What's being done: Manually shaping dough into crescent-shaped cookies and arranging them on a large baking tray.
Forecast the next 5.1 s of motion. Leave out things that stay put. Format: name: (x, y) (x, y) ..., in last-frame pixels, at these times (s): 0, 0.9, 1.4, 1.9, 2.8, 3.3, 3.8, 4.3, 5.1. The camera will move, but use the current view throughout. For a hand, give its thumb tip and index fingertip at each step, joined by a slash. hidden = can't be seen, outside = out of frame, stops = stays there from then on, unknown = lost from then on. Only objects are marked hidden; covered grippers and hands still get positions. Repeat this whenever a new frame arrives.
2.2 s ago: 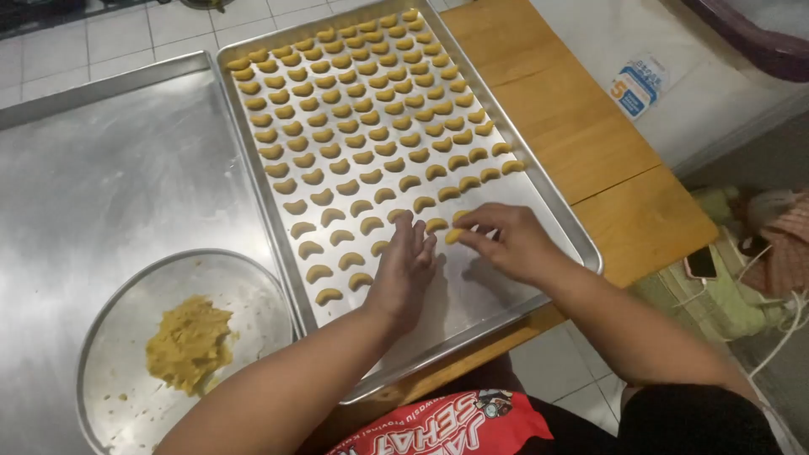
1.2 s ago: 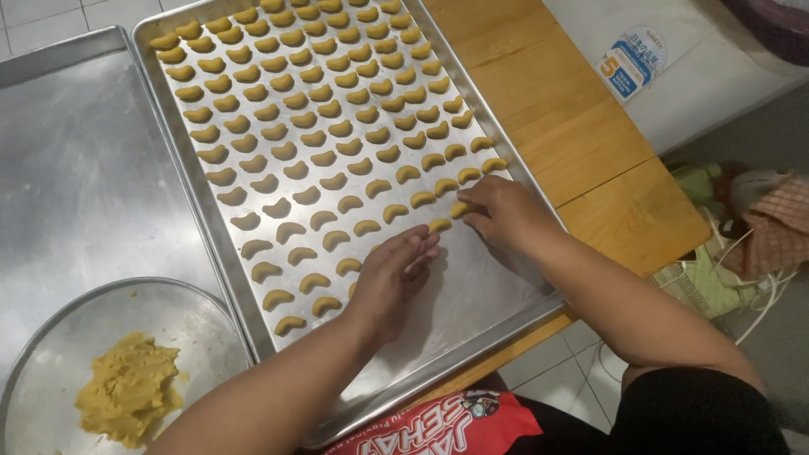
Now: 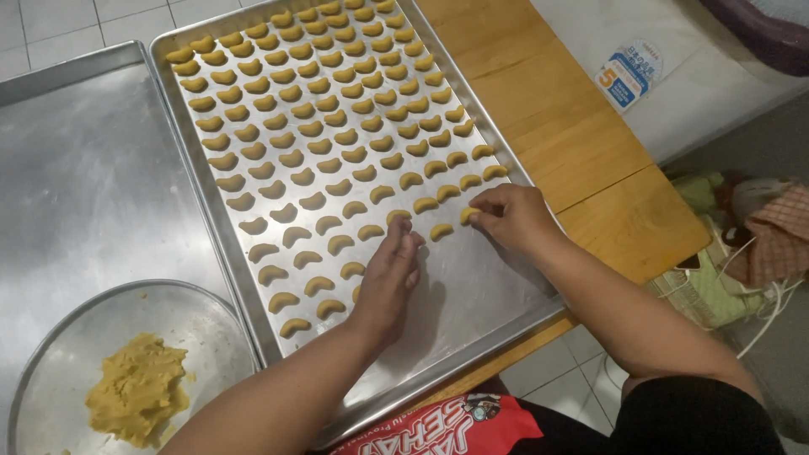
yellow crescent dough piece: (469, 214) (440, 230) (438, 225) (471, 215) stops
yellow crescent dough piece: hidden hidden hidden hidden hidden (188, 342) (107, 386) hidden hidden
left hand: (408, 230)/(399, 220) (376, 220)/(367, 211) (369, 221)/(362, 211) (249, 252)/(264, 229) (9, 343)/(40, 312) (16, 342)/(58, 307) (72, 326)/(155, 283) (15, 367)/(110, 299) outside/(82, 348)
right hand: (478, 215)/(474, 204) (446, 236)/(443, 221) (444, 232)/(440, 216) (383, 246)/(377, 249) (163, 368)/(134, 368) (192, 353)/(186, 341) (112, 394)/(109, 395) outside outside

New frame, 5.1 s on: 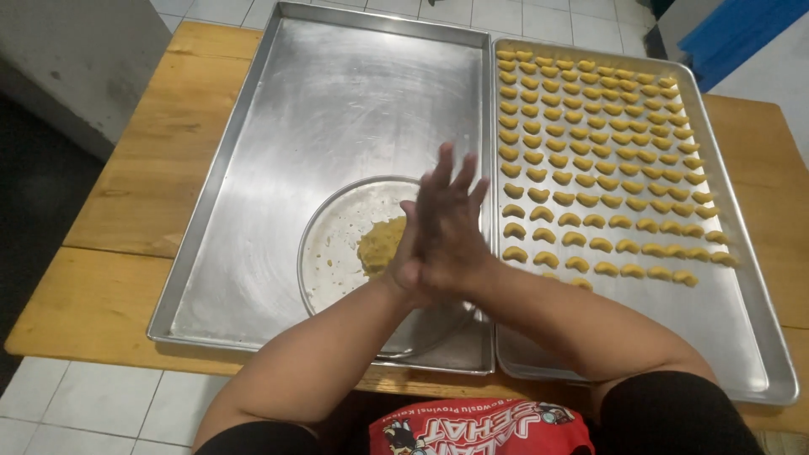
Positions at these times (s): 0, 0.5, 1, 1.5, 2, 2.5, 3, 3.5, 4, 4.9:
left hand: (378, 184)/(475, 191) (389, 303)/(419, 190) (476, 259)/(458, 197) (392, 206)/(485, 163) (387, 208)/(477, 169) (390, 188)/(480, 160) (390, 186)/(475, 185) (386, 196)/(485, 190) (375, 197)/(465, 177) (387, 208)/(475, 174)
right hand: (405, 278)/(422, 179) (408, 302)/(413, 207) (406, 334)/(412, 237) (419, 314)/(431, 213) (412, 281)/(440, 198) (414, 256)/(443, 187) (414, 273)/(440, 188) (430, 259)/(455, 173) (439, 246)/(471, 162) (444, 249)/(474, 162)

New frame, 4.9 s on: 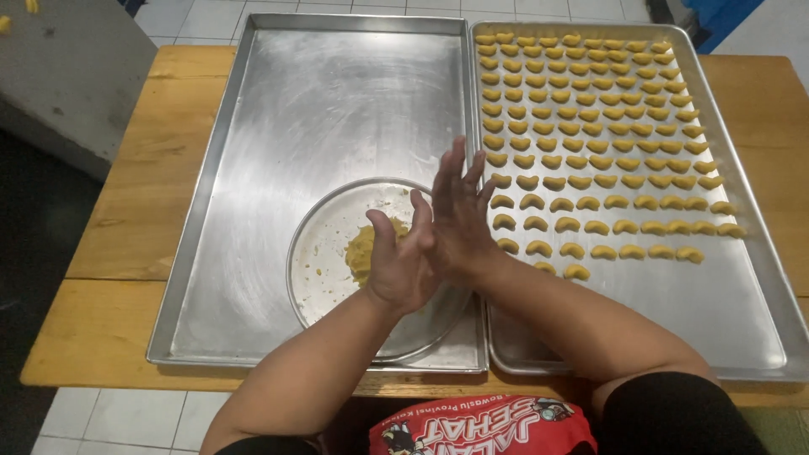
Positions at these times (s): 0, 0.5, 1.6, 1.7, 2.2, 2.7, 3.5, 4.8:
yellow crescent dough piece: hidden hidden hidden hidden (430, 250) (544, 273) (696, 275) (714, 258)
left hand: (354, 218)/(445, 172) (359, 222)/(443, 178) (364, 206)/(470, 183) (364, 199)/(470, 182) (358, 211)/(448, 193) (487, 220)/(526, 206) (697, 214)/(688, 243) (710, 240)/(711, 222)
right hand: (419, 252)/(439, 162) (414, 237)/(452, 152) (400, 256)/(429, 171) (380, 300)/(398, 204) (458, 219)/(465, 171) (557, 288)/(554, 256) (702, 280)/(707, 260) (731, 269)/(731, 252)

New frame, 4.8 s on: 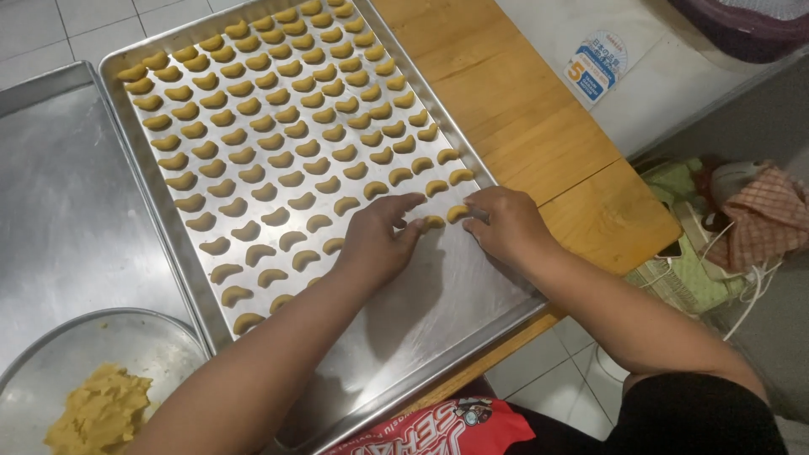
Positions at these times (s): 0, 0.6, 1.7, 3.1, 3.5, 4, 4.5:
yellow crescent dough piece: hidden hidden hidden hidden (98, 401) (88, 422) hidden
left hand: (420, 220)/(420, 197) (432, 220)/(433, 212) (300, 265)/(285, 220) outside/(7, 361) outside/(80, 344) outside/(59, 348) outside/(13, 398)
right hand: (471, 221)/(467, 202) (455, 215)/(448, 205) (471, 204)/(455, 177) (168, 384)/(165, 375) (106, 406)/(98, 391) outside outside

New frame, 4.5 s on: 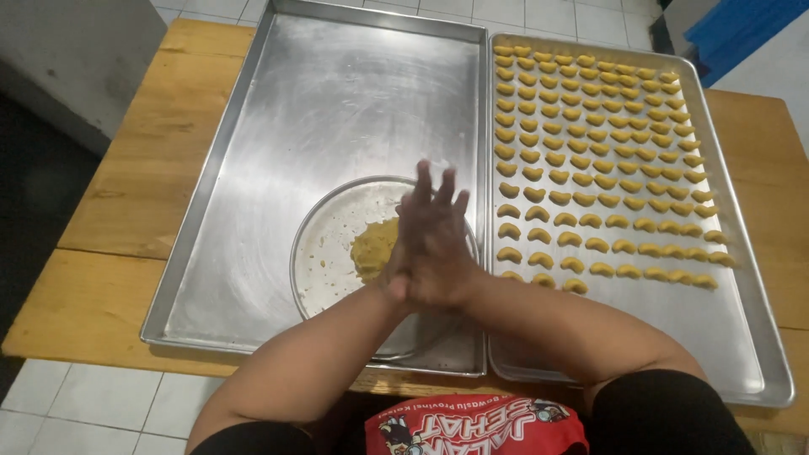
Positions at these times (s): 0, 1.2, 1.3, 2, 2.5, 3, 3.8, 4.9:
left hand: (380, 188)/(461, 193) (478, 193)/(594, 194) (478, 189)/(587, 189) (451, 214)/(515, 190) (455, 221)/(520, 197) (470, 214)/(563, 212) (450, 206)/(539, 198) (466, 223)/(533, 194)
right hand: (394, 272)/(408, 193) (489, 249)/(530, 172) (467, 273)/(498, 196) (486, 273)/(516, 194) (490, 242)/(564, 174) (506, 246)/(555, 177) (502, 282)/(533, 188) (494, 307)/(538, 212)

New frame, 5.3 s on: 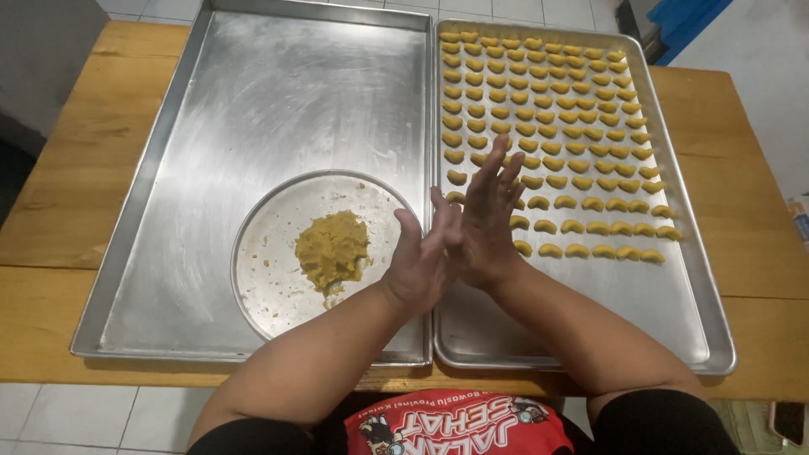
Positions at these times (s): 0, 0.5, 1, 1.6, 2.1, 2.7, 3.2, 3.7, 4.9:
yellow crescent dough piece: hidden hidden (444, 249) (441, 250) (491, 288) (661, 275) (677, 259) (679, 258) (697, 252)
left hand: (386, 215)/(457, 183) (383, 210)/(462, 178) (371, 197)/(477, 188) (371, 205)/(437, 185) (490, 231)/(496, 220) (628, 253)/(605, 253) (672, 267)/(651, 263) (656, 257)/(657, 238) (638, 236)/(646, 214)
right hand: (442, 244)/(484, 157) (440, 240)/(483, 158) (447, 231)/(484, 139) (439, 264)/(441, 238) (486, 291)/(484, 278) (657, 280)/(666, 265) (682, 262)/(684, 256) (687, 269)/(690, 255) (707, 255)/(715, 235)

